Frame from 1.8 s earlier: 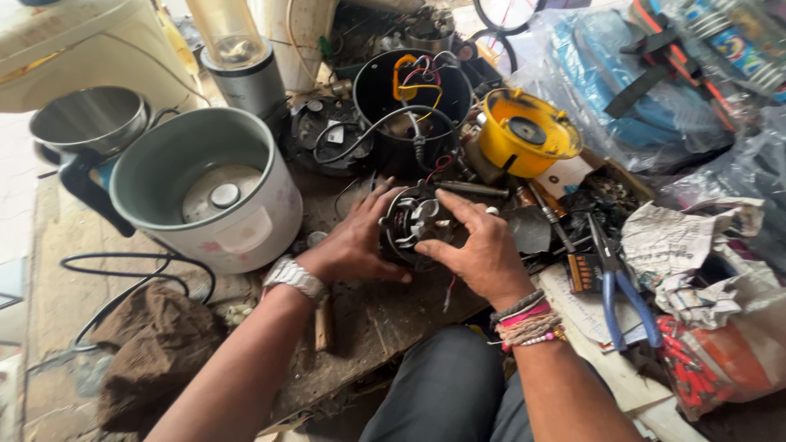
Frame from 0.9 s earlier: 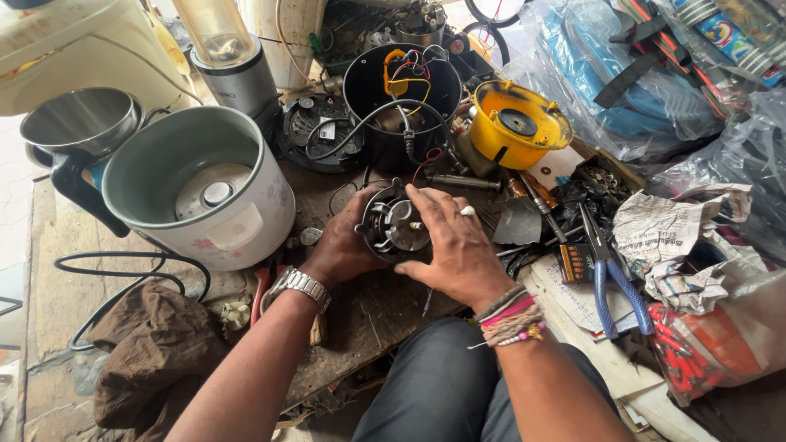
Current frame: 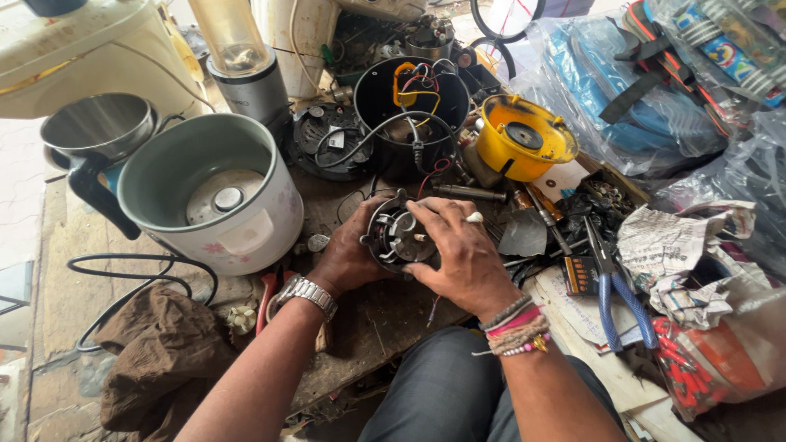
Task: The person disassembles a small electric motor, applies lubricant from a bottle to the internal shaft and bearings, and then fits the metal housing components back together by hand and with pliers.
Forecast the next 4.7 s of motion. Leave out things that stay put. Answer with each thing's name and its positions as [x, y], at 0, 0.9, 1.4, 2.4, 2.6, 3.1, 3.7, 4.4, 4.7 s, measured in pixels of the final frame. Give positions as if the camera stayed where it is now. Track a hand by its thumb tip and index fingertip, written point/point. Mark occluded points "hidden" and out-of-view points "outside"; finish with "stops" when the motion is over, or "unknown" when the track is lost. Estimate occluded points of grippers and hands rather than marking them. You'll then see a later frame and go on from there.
right hand: [410, 272]/[409, 202] [414, 263]/[422, 195] [417, 262]/[425, 193] [423, 259]/[419, 193] [426, 261]/[418, 196] [428, 262]/[420, 196] [425, 265]/[417, 188] [417, 261]/[411, 189] [421, 263]/[420, 192]

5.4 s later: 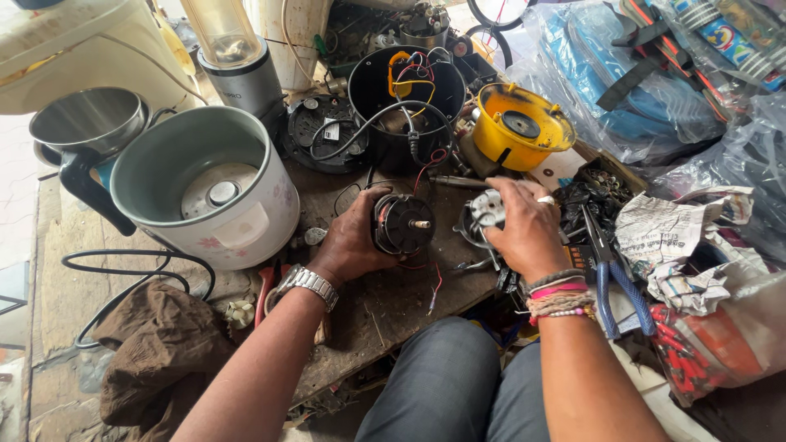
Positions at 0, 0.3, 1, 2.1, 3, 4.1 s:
small electric motor with wires: [403, 225] [405, 223] [413, 229] [423, 248] stops
left hand: [402, 261]/[387, 192] [405, 259]/[385, 189] [409, 258]/[391, 193] [368, 263]/[341, 195] [381, 249]/[384, 228] [373, 256]/[378, 240]
right hand: [489, 228]/[493, 179] [416, 245]/[440, 188] [402, 243]/[439, 229] [450, 283]/[468, 232] [449, 281]/[466, 233] [440, 258]/[466, 218]

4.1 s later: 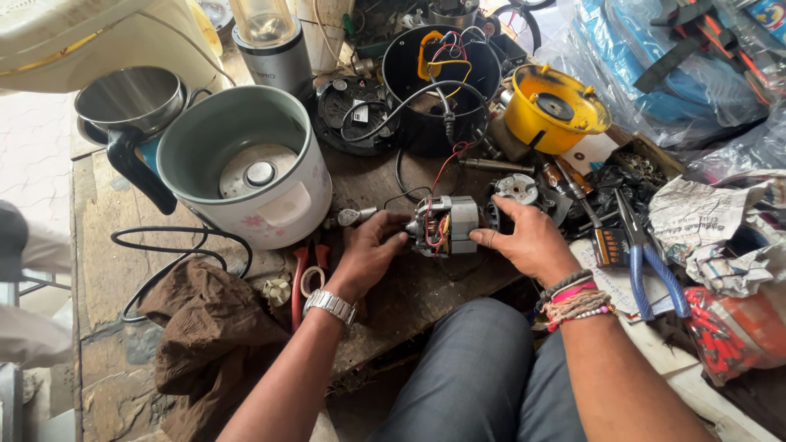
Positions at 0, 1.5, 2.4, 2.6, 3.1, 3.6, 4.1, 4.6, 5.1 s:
small electric motor with wires: [452, 226] [450, 224] [452, 225] [453, 225] [454, 226] [452, 228] [458, 226] [464, 228] [466, 213]
white double-pole circuit breaker switch: hidden hidden hidden hidden outside outside outside [89, 298] [447, 233]
left hand: [406, 234]/[411, 218] [380, 224]/[381, 215] [395, 226]/[393, 220] [394, 226]/[394, 220] [395, 224]/[393, 224] [395, 226]/[392, 223] [204, 312]/[261, 244] [21, 316]/[40, 269] [464, 262]/[388, 183]
right hand: [474, 236]/[498, 197] [472, 233]/[495, 192] [472, 233]/[496, 194] [471, 235]/[496, 194] [504, 189]/[512, 185] [489, 196]/[496, 193] [495, 197]/[501, 193] [506, 195]/[510, 189] [464, 228]/[439, 212]

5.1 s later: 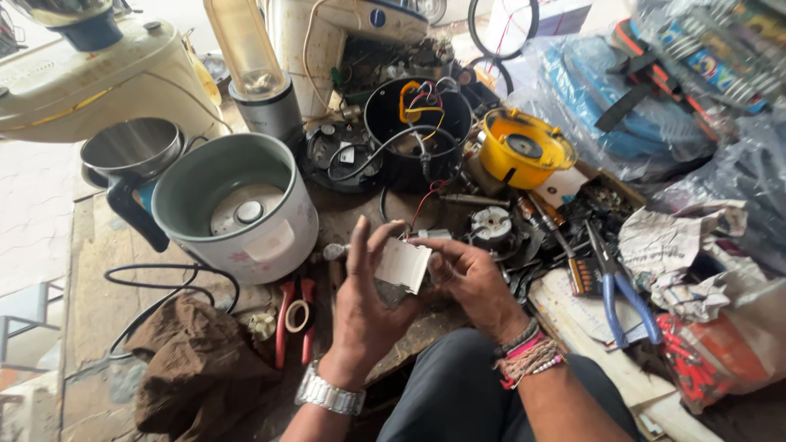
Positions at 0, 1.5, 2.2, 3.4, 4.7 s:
white double-pole circuit breaker switch: [402, 264] [366, 267] [377, 286] [380, 292] [380, 292]
left hand: [429, 292]/[353, 220] [355, 282]/[363, 258] [377, 312]/[374, 262] [384, 317]/[378, 271] [384, 317]/[375, 270]
right hand: [428, 259]/[409, 245] [399, 293]/[392, 269] [386, 307]/[388, 262] [383, 294]/[390, 269] [398, 318]/[392, 255]

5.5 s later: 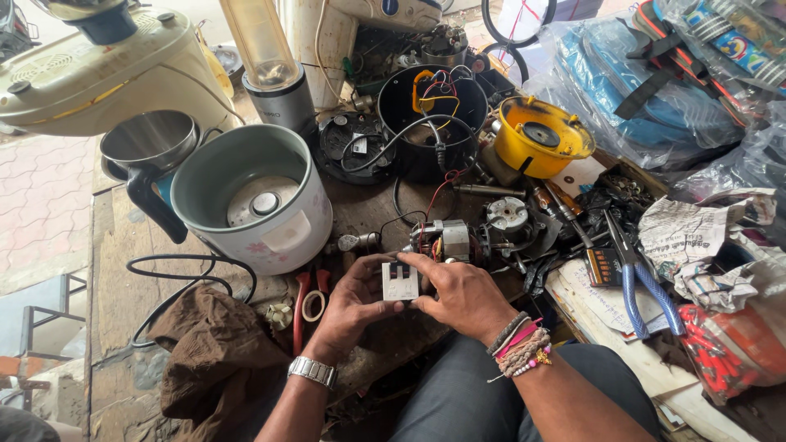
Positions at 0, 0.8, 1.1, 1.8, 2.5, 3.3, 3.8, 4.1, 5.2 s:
right hand: [413, 303]/[402, 252] [413, 301]/[403, 266] [410, 297]/[411, 258] [411, 286]/[414, 266] [414, 304]/[406, 249] [410, 297]/[411, 267] [415, 303]/[410, 252] [415, 303]/[409, 252] [603, 169]/[546, 160]

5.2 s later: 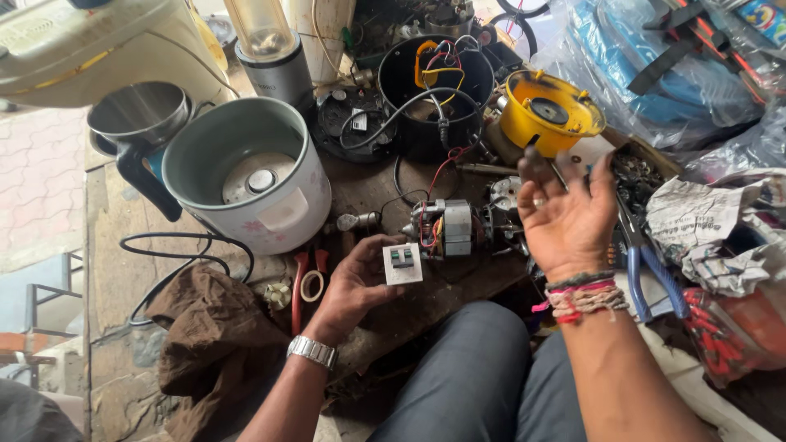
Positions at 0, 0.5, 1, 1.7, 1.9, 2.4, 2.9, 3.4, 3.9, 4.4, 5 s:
right hand: [606, 159]/[548, 149] [440, 250]/[441, 235] [411, 287]/[405, 247] [406, 275]/[403, 255] [411, 265]/[405, 254] [545, 199]/[502, 196] [778, 142]/[724, 108] [670, 175]/[601, 176] [505, 195]/[501, 177] [407, 266]/[404, 250] [406, 265]/[406, 251]

